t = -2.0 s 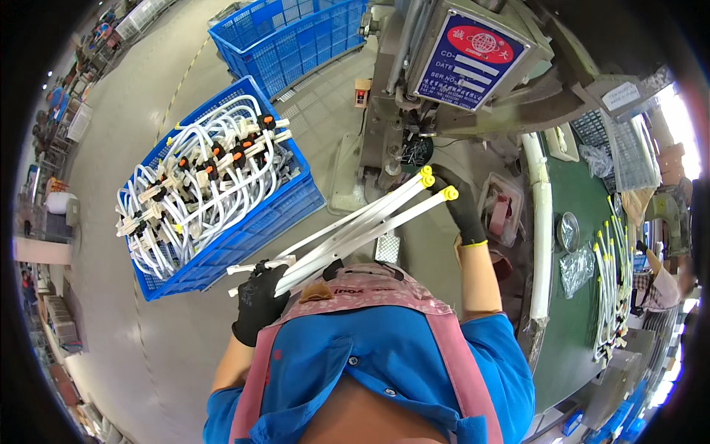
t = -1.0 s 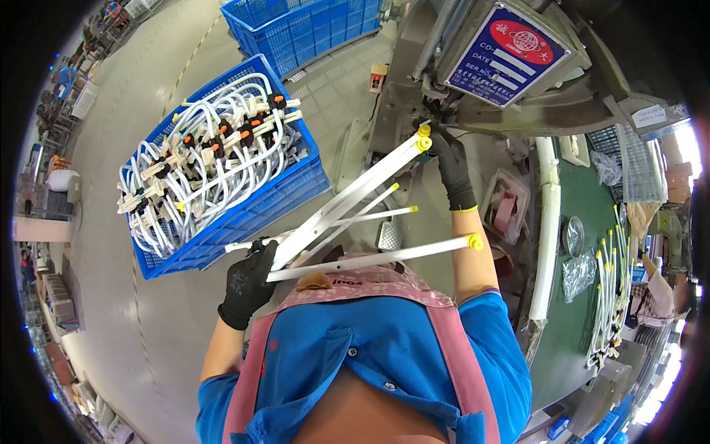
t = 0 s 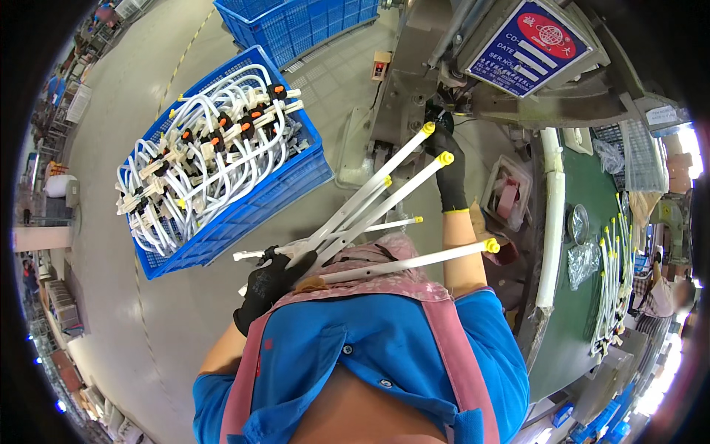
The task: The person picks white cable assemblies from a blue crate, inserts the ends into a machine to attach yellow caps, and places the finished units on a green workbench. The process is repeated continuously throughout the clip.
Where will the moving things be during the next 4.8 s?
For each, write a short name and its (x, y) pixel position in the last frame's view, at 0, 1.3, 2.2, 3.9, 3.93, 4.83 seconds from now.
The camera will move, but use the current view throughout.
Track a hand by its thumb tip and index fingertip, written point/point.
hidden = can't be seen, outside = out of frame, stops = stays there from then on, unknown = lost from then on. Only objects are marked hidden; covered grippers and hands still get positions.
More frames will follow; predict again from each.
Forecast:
bundle of white bent tubes with yellow caps: (346, 224) (344, 205) (346, 202) (328, 199) (328, 199) (322, 212)
left hand: (297, 275)/(307, 254) (297, 264)/(303, 229) (299, 260)/(308, 225) (307, 240)/(310, 209) (307, 241)/(310, 209) (309, 252)/(297, 212)
right hand: (439, 138)/(432, 127) (439, 129)/(438, 124) (424, 132)/(428, 122) (438, 112)/(433, 102) (438, 113)/(433, 102) (444, 156)/(438, 146)

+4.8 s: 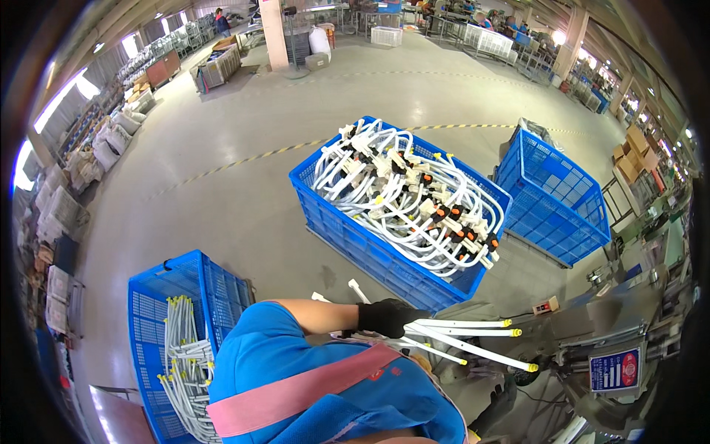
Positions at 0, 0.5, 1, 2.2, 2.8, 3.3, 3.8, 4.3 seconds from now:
bundle of white bent tubes with yellow caps: (438, 331) (427, 312) (412, 335) (409, 360) (413, 352) (427, 370) (450, 359) (446, 359)
left hand: (401, 334)/(429, 312) (405, 318)/(427, 291) (397, 343)/(417, 285) (377, 359)/(389, 323) (356, 359)/(378, 339) (364, 349)/(397, 341) (402, 326)/(436, 321) (396, 330)/(433, 327)
right hand: (509, 390)/(512, 382) (482, 404)/(480, 400) (456, 361)/(441, 356) (409, 349)/(403, 342) (449, 339)/(464, 323) (516, 368)/(524, 361) (532, 367)/(536, 362) (529, 363)/(534, 360)

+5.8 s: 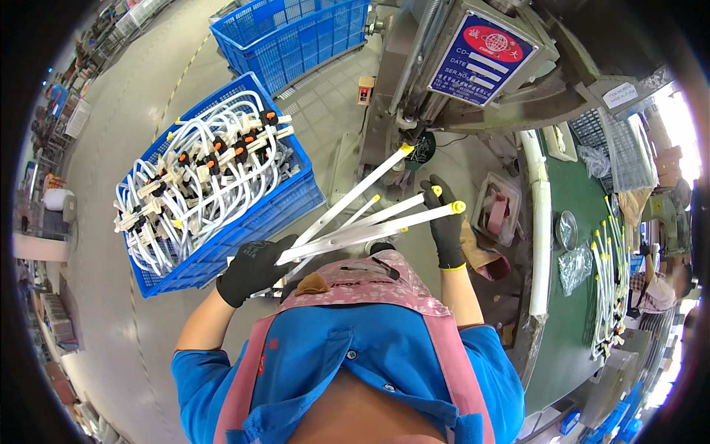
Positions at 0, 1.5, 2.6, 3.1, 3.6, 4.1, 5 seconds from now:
bundle of white bent tubes with yellow caps: (338, 233) (324, 217) (308, 200) (317, 204) (311, 217) (314, 220) (323, 260)
left hand: (287, 269)/(294, 237) (279, 255)/(282, 222) (267, 237)/(267, 207) (279, 246)/(279, 220) (273, 265)/(274, 233) (280, 269)/(281, 238) (279, 306)/(283, 278)
right hand: (428, 192)/(432, 175) (415, 169)/(413, 163) (411, 139)/(415, 136) (411, 142)/(418, 133) (408, 148)/(411, 143) (404, 152)/(408, 145) (312, 284)/(296, 258)

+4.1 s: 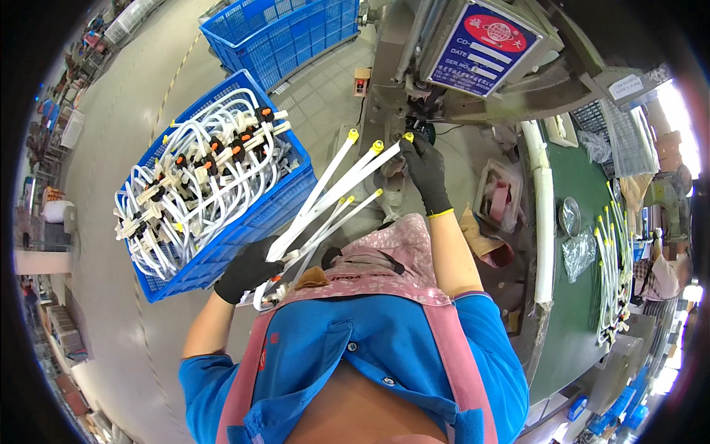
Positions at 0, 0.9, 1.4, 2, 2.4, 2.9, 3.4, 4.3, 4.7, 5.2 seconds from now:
bundle of white bent tubes with yellow caps: (316, 216) (326, 257) (365, 285) (616, 269) (628, 286) (624, 277) (664, 248) (609, 295) (611, 286) (611, 286)
left hand: (284, 268)/(283, 236) (285, 305)/(288, 276) (332, 299)/(349, 273) (535, 282)/(543, 262) (560, 254)/(569, 226) (571, 239)/(575, 233) (655, 198)/(656, 185) (607, 293)/(618, 296) (563, 199)/(568, 182) (559, 220)/(559, 219)
right hand: (404, 143)/(408, 136) (317, 282)/(300, 257) (354, 301)/(337, 280) (583, 343)/(589, 322) (602, 365)/(606, 350) (609, 353)/(610, 342) (661, 296)/(664, 297) (549, 335)/(549, 334) (564, 327)/(564, 324) (569, 307)/(571, 299)

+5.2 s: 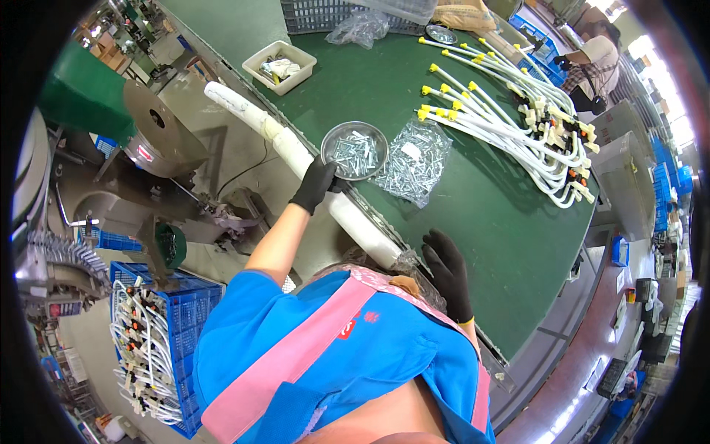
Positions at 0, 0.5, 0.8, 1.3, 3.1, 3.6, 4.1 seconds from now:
round metal rivet bowl: (355, 151) (347, 269) (290, 245) hidden (371, 129) (380, 132) (352, 148)
left hand: (334, 164)/(340, 159) (315, 270)/(323, 266) (243, 287)/(258, 271) (190, 328)/(186, 312) (210, 338)/(211, 320) (215, 352)/(211, 336) (187, 351)/(183, 345)
right hand: (428, 249)/(432, 230) (381, 277)/(378, 243) (359, 256)/(347, 208) unknown

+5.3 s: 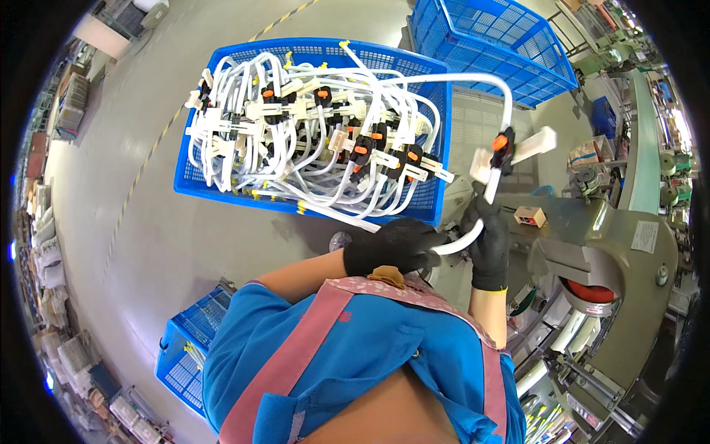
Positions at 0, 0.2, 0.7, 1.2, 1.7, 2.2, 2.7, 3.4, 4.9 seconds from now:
white U-shaped tube with black and orange clamp: (501, 153) (543, 107) (572, 220) (563, 247) (546, 237) (499, 231) (510, 357) (437, 388) (429, 337)
pair of white U-shaped tubes with clamps: (366, 144) (364, 148) (375, 147) (376, 152) (277, 42) (266, 46) (418, 421) (421, 412) (434, 363)
left hand: (429, 257)/(438, 239) (354, 196)/(347, 179) (360, 193)/(359, 186) (369, 202)/(368, 195) (266, 132)/(305, 105) (248, 287)/(380, 164) outside/(467, 421) (426, 407)/(456, 404) (398, 355)/(411, 336)
right hand: (493, 198)/(481, 185) (524, 185)/(515, 160) (535, 301)/(537, 266) (522, 310)/(519, 292) (502, 313)/(510, 281) (458, 334)/(471, 296) outside/(462, 425) outside/(424, 435) (506, 372)/(516, 365)

